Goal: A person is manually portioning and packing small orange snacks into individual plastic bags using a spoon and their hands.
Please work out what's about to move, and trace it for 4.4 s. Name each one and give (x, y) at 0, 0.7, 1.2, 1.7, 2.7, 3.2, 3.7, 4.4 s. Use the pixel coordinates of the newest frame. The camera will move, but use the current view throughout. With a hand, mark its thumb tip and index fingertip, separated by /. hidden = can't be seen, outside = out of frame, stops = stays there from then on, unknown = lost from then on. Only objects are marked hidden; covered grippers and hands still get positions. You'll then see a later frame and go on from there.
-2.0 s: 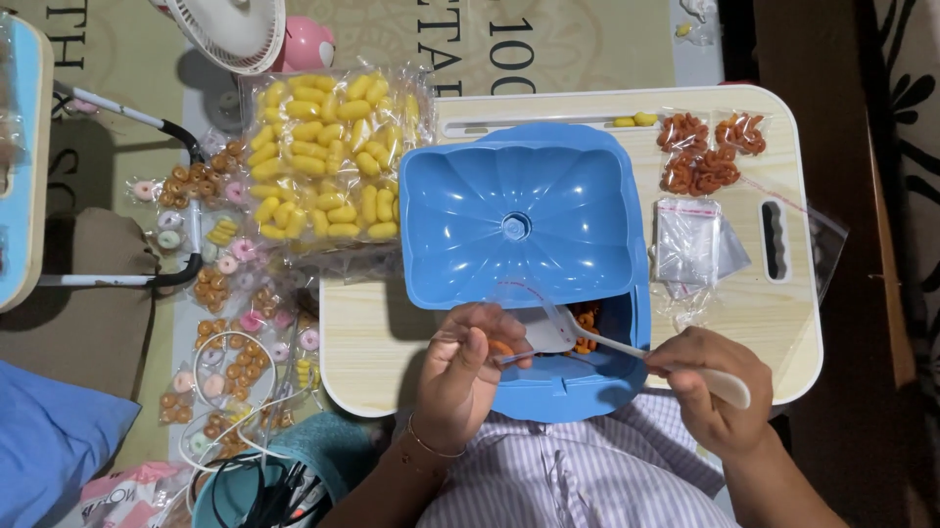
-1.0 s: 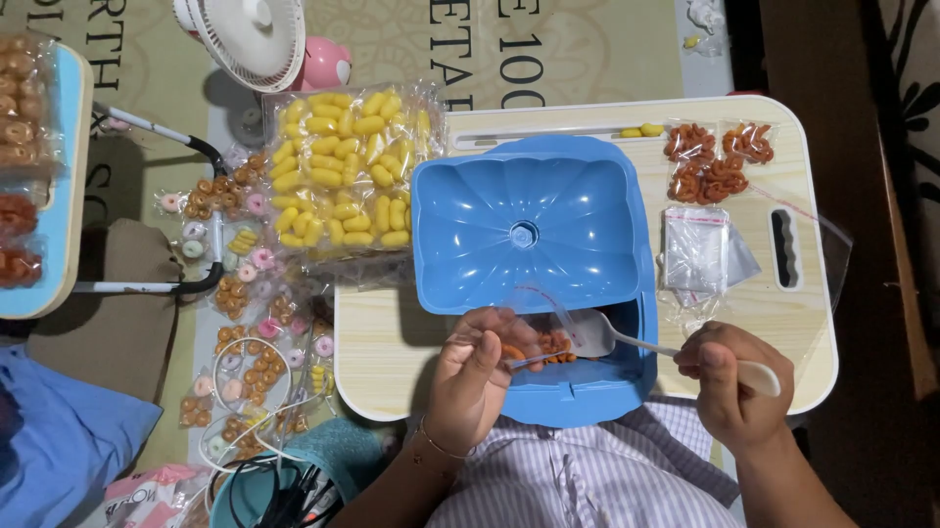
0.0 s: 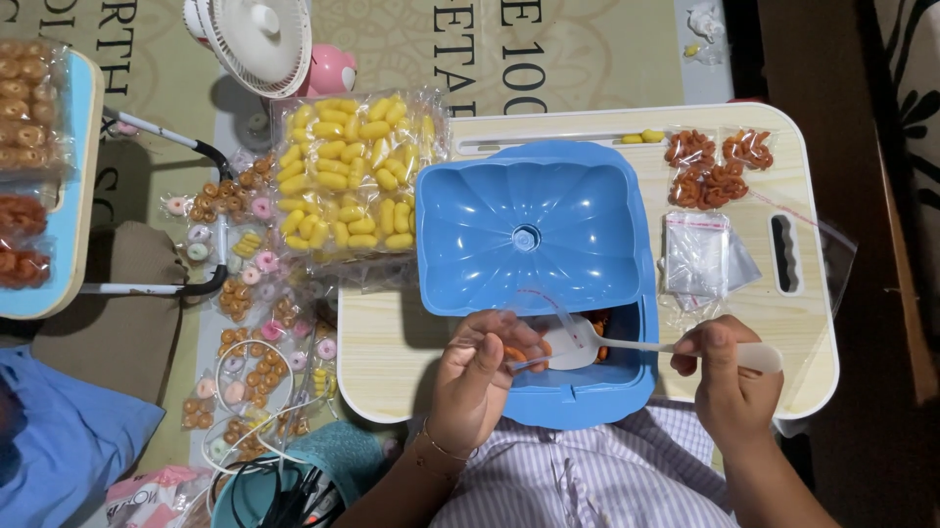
right hand: (716, 329)/(688, 345) (707, 327)/(682, 344) (704, 326)/(682, 342) (703, 325)/(681, 342) stops

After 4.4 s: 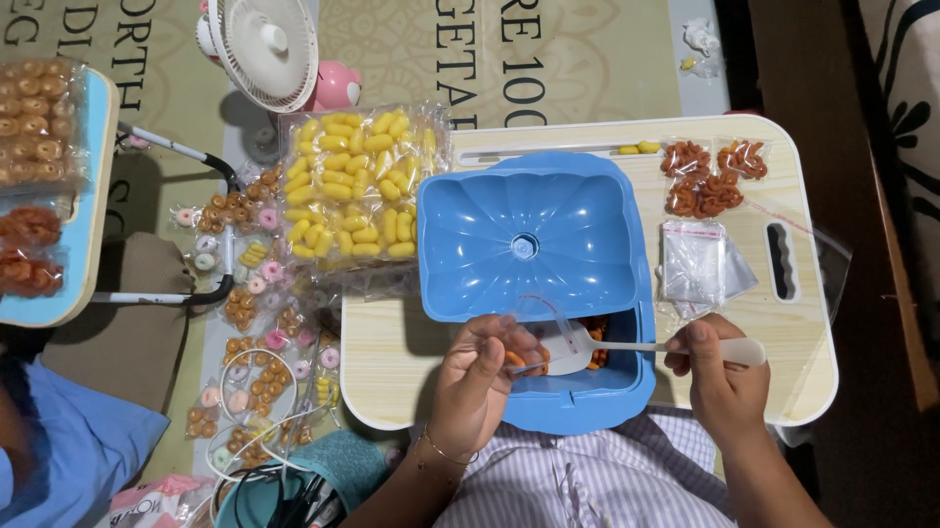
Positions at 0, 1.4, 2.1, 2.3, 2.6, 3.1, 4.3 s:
white plastic spoon: (646, 346) (698, 353) (674, 354) (661, 353) (648, 353) stops
right hand: (700, 328)/(679, 340) (777, 318)/(755, 348) (729, 324)/(711, 350) (711, 328)/(696, 348) (692, 326)/(674, 350) stops

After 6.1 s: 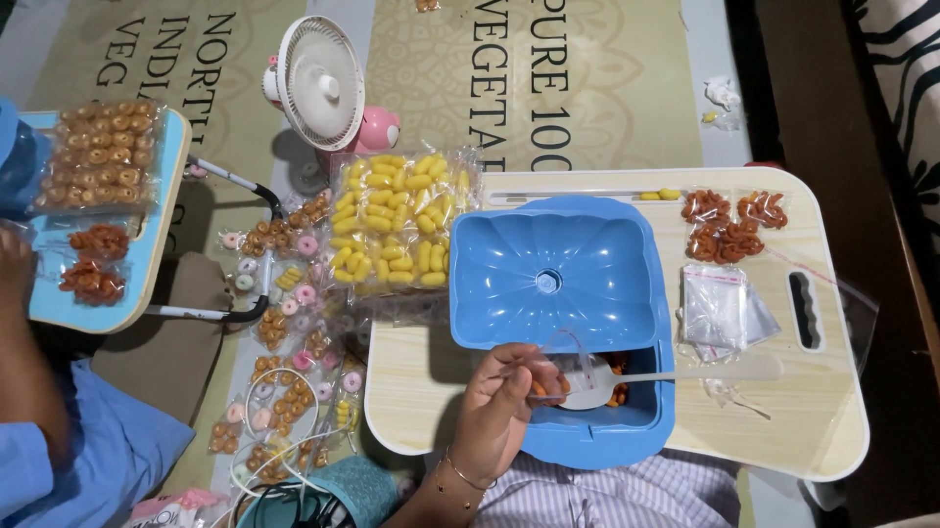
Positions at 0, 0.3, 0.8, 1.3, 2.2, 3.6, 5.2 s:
white plastic spoon: (665, 375) (665, 375) (677, 379) (756, 383) (738, 378) (725, 413) (667, 351)
left hand: (522, 376)/(532, 347) (522, 377)/(532, 350) (521, 374)/(532, 347) (524, 366)/(537, 329) (535, 371)/(553, 337) (552, 394)/(543, 335) (554, 397)/(547, 342)
right hand: (939, 383)/(912, 317) (815, 378)/(806, 312) (750, 362)/(710, 378) (892, 380)/(840, 401) (909, 456)/(830, 429) (822, 435)/(774, 435) unknown

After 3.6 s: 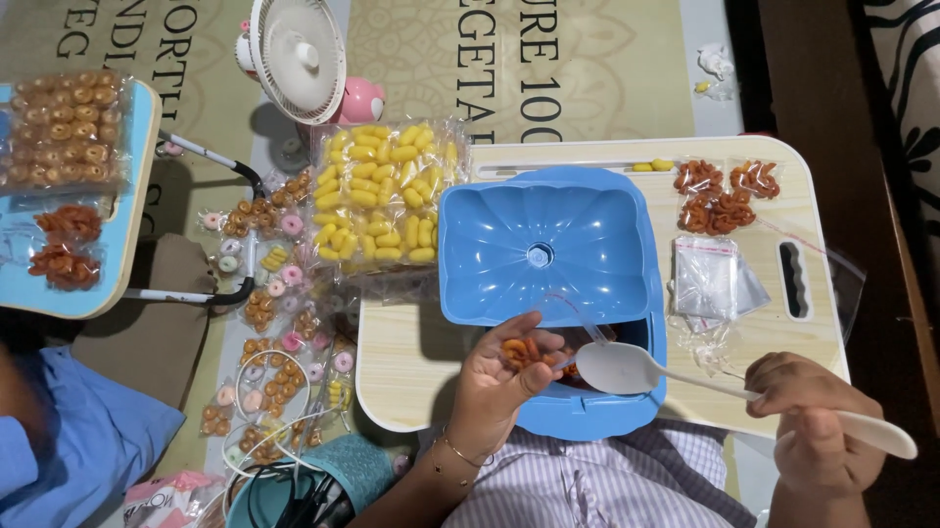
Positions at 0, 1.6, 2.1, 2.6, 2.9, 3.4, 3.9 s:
white plastic spoon: (720, 389) (661, 329) (661, 329) (661, 329) (661, 329) (668, 343) (664, 358)

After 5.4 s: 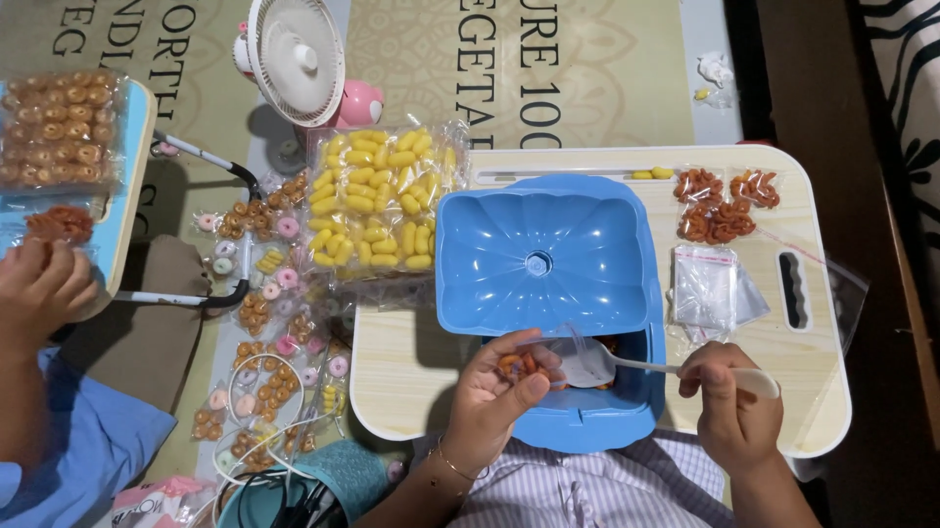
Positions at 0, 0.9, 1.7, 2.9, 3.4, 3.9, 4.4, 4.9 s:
white plastic spoon: (661, 368) (662, 356) (656, 385) (686, 356) (683, 355) (684, 353) (680, 355) (671, 358)
right hand: (714, 363)/(684, 375) (723, 343)/(693, 364) (681, 413)/(662, 413) (763, 336)/(731, 358) (751, 338)/(723, 360) (747, 339)/(721, 359) (757, 333)/(727, 355) (738, 333)/(710, 356)

